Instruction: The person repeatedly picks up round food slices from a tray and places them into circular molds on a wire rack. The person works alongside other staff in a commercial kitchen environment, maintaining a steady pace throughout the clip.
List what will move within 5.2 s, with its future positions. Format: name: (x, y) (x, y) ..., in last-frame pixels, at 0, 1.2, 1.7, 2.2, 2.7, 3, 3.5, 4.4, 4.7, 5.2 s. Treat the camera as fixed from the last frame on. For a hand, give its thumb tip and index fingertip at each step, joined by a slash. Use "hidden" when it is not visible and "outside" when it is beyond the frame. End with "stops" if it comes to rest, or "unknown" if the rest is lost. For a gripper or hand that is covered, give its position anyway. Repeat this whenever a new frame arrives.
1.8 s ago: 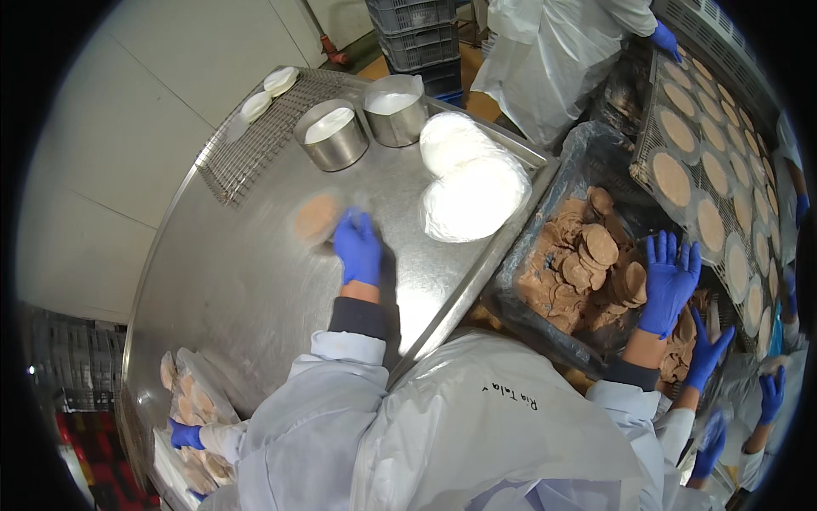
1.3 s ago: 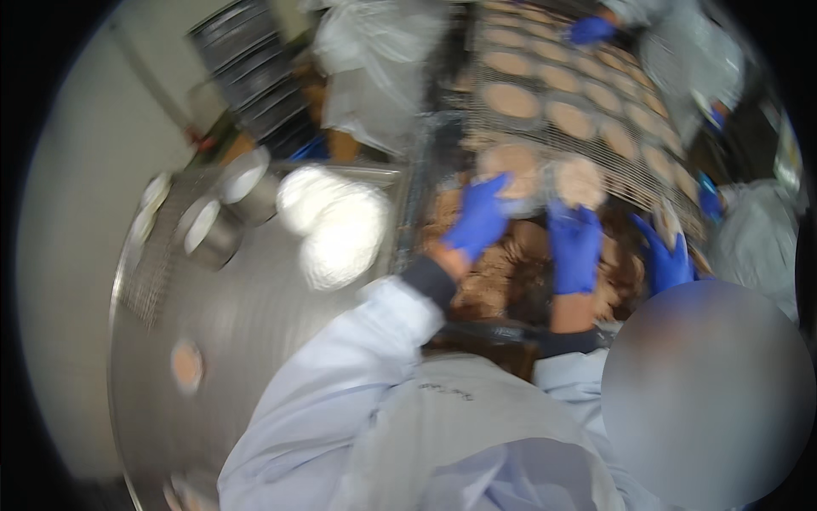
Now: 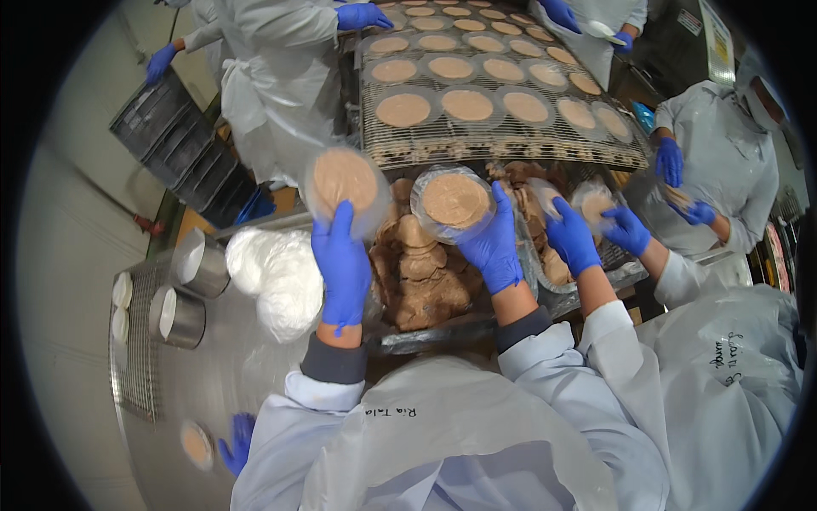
round meat slices on plastic film: (345, 183) (270, 275) (204, 476) stops
round meat slices on plastic film: hidden (492, 179) (416, 201) (409, 162) (367, 204) (375, 212) (380, 208) (219, 446) stops
round meat slices on plastic film: hidden hidden hidden hidden (472, 121) (472, 121) (474, 149) (472, 147) (475, 190) (398, 227)
left hand: (359, 209)/(351, 186) (278, 291)/(278, 270) (285, 322)/(292, 320) (390, 171)/(405, 158) (339, 202)/(358, 191) (346, 197)/(373, 192) (367, 198)/(381, 189) (381, 178)/(392, 174) (391, 189)/(391, 178) (293, 329)/(290, 323)
right hand: (497, 185)/(461, 177) (510, 184)/(501, 174) (441, 199)/(430, 195) (501, 170)/(489, 163) (511, 132)/(510, 127) (507, 194)/(493, 193) (507, 153)/(492, 141) (498, 149)/(486, 149) (495, 195)/(478, 185) (452, 209)/(416, 212)

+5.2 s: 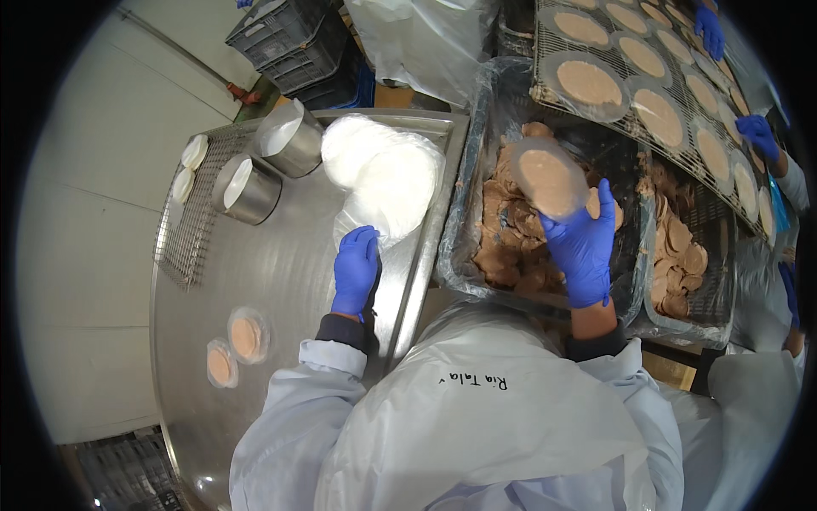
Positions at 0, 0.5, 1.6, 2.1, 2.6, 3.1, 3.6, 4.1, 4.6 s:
round meat slices on plastic film: (549, 179) (651, 147) (581, 111) (206, 312) (244, 335) stops
round meat slices on plastic film: hidden hidden hidden hidden (580, 96) (507, 121) (507, 148) (497, 141) (252, 251)
left hand: (373, 237)/(371, 230) (586, 148)/(573, 111) (563, 106)/(571, 106) (223, 304)/(225, 299) (488, 121)/(488, 109) (486, 120)/(501, 112) (480, 117)/(504, 122) (501, 130)/(515, 122) (248, 263)/(252, 247)
right hand: (607, 186)/(564, 168) (662, 157)/(655, 145) (682, 167)/(654, 146) (689, 118)/(653, 83) (683, 172)/(657, 152) (731, 140)/(740, 131) (648, 204)/(630, 193) (683, 149)/(671, 129) (564, 129)/(549, 116)

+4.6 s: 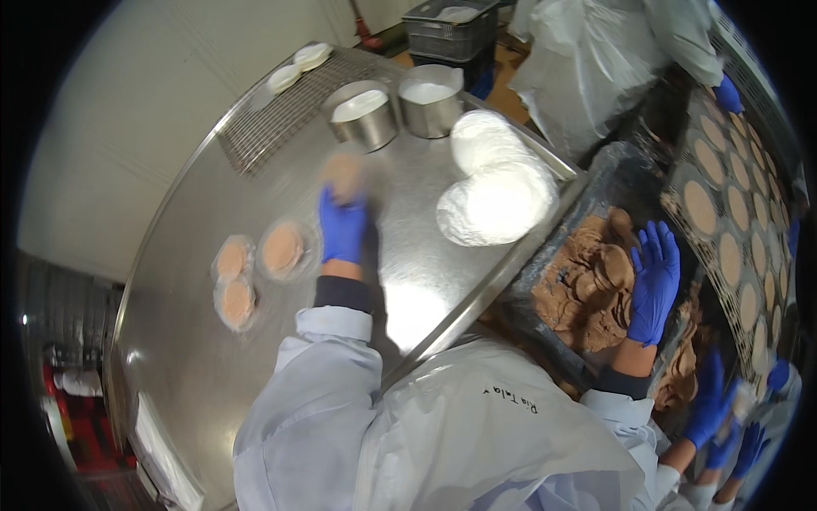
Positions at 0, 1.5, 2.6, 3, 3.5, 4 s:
round meat slices on plastic film: (343, 176) (267, 204) stops
round meat slices on plastic film: hidden (697, 286) (708, 262) (649, 241) (306, 207) (306, 207)
round meat slices on plastic film: hidden hidden (729, 272) (700, 289) (648, 266) (690, 233)
left hand: (333, 186)/(344, 173) (613, 205)/(620, 190) (657, 195)/(673, 211) (626, 225)/(630, 217) (351, 178)/(345, 162) (668, 209)/(675, 212)
right hand: (668, 238)/(659, 220) (705, 303)/(695, 275) (739, 322)/(726, 292) (707, 297)/(703, 277) (672, 284)/(662, 261) (695, 279)/(722, 265)

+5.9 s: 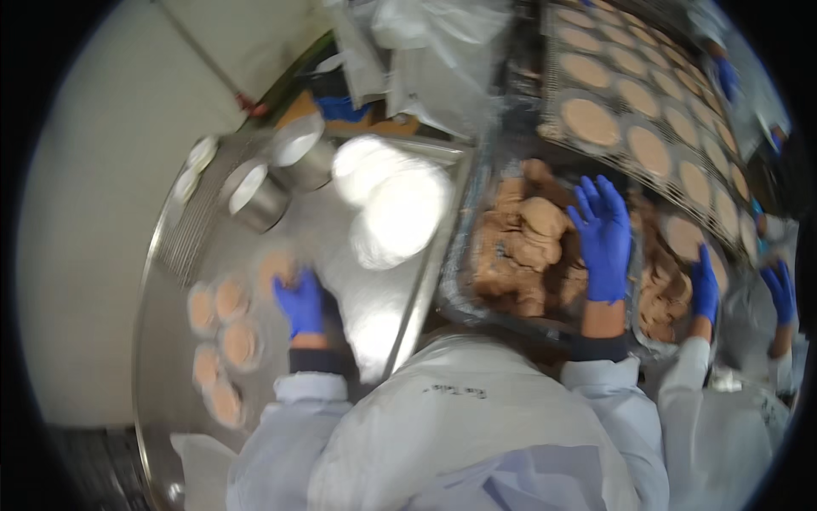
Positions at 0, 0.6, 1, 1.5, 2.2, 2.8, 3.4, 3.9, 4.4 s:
round meat slices on plastic film: (277, 271) (259, 295) (259, 295) (259, 295) hidden hidden hidden hidden hidden
round meat slices on plastic film: (648, 151) (649, 176) (554, 195) (602, 194) (702, 221) (613, 157) (282, 280) (262, 331) (262, 331)
round meat slices on plastic film: hidden hidden hidden hidden hidden (659, 172) (632, 192) (599, 164) (552, 132)
left hand: (363, 212)/(378, 200) (571, 155)/(574, 153) (431, 203)/(430, 193) (471, 153)/(482, 147) (585, 165)/(592, 157) (564, 128)/(582, 134) (305, 249)/(302, 247) (514, 140)/(525, 136) (506, 134)/(517, 125)
right hand: (597, 188)/(586, 173) (649, 184)/(638, 169) (591, 204)/(562, 179) (629, 198)/(604, 176) (637, 188)/(644, 168) (655, 190)/(643, 180) (628, 208)/(621, 194) (678, 197)/(651, 183) (662, 172)/(657, 151)

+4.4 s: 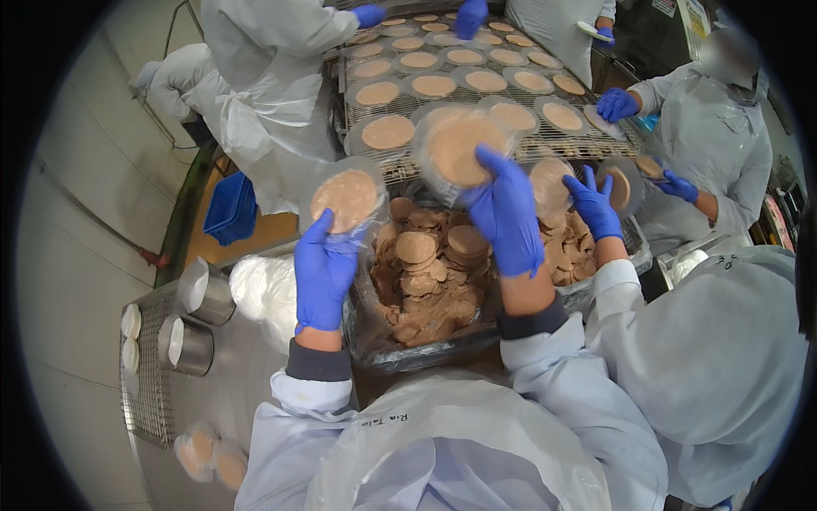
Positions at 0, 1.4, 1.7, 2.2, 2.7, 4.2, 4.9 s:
round meat slices on plastic film: (345, 201) (306, 275) (225, 447) (225, 447) hidden hidden hidden
round meat slices on plastic film: hidden (441, 144) (441, 144) (448, 199) (468, 113) (393, 190) (210, 437)
round meat slices on plastic film: hidden hidden hidden hidden hidden (470, 150) (438, 203)
left hand: (332, 214)/(343, 198) (292, 285)/(303, 267) (255, 359)/(254, 352) (396, 206)/(398, 192) (296, 333)/(296, 326) (370, 173)/(388, 166) (283, 329)/(284, 319)
right hand: (480, 154)/(472, 137) (357, 215)/(356, 198) (520, 158)/(496, 154) (496, 171)/(461, 170) (475, 118)/(499, 96) (501, 167)/(489, 168) (456, 205)/(443, 200)

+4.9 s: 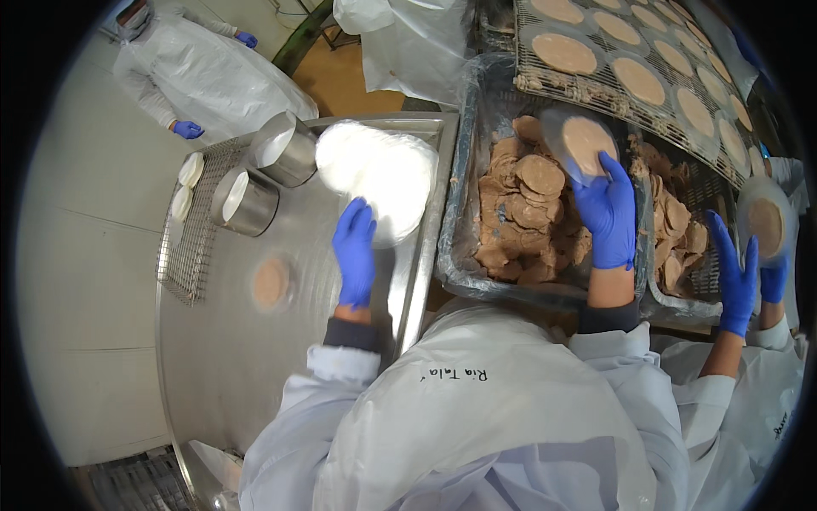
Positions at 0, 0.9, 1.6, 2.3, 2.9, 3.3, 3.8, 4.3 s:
round meat slices on plastic film: (587, 144) (696, 121) (540, 126) (479, 132) (265, 339) stops
round meat slices on plastic film: hidden hidden hidden (623, 92) (623, 92) (546, 156) (566, 126) (614, 100)
round meat slices on plastic film: hidden hidden hidden hidden hidden hidden (643, 98) (652, 132)
left hand: (362, 215)/(366, 204) (516, 113)/(538, 113) (517, 95)/(537, 98) (458, 138)/(459, 123) (523, 111)/(526, 106) (511, 145)/(504, 133) (406, 156)/(414, 147) (546, 108)/(554, 94)
right hand: (603, 156)/(588, 142) (706, 148)/(684, 112) (672, 155)/(651, 146) (529, 140)/(510, 120) (645, 110)/(626, 95) (589, 160)/(567, 138) (598, 141)/(558, 128) (674, 150)/(657, 129)

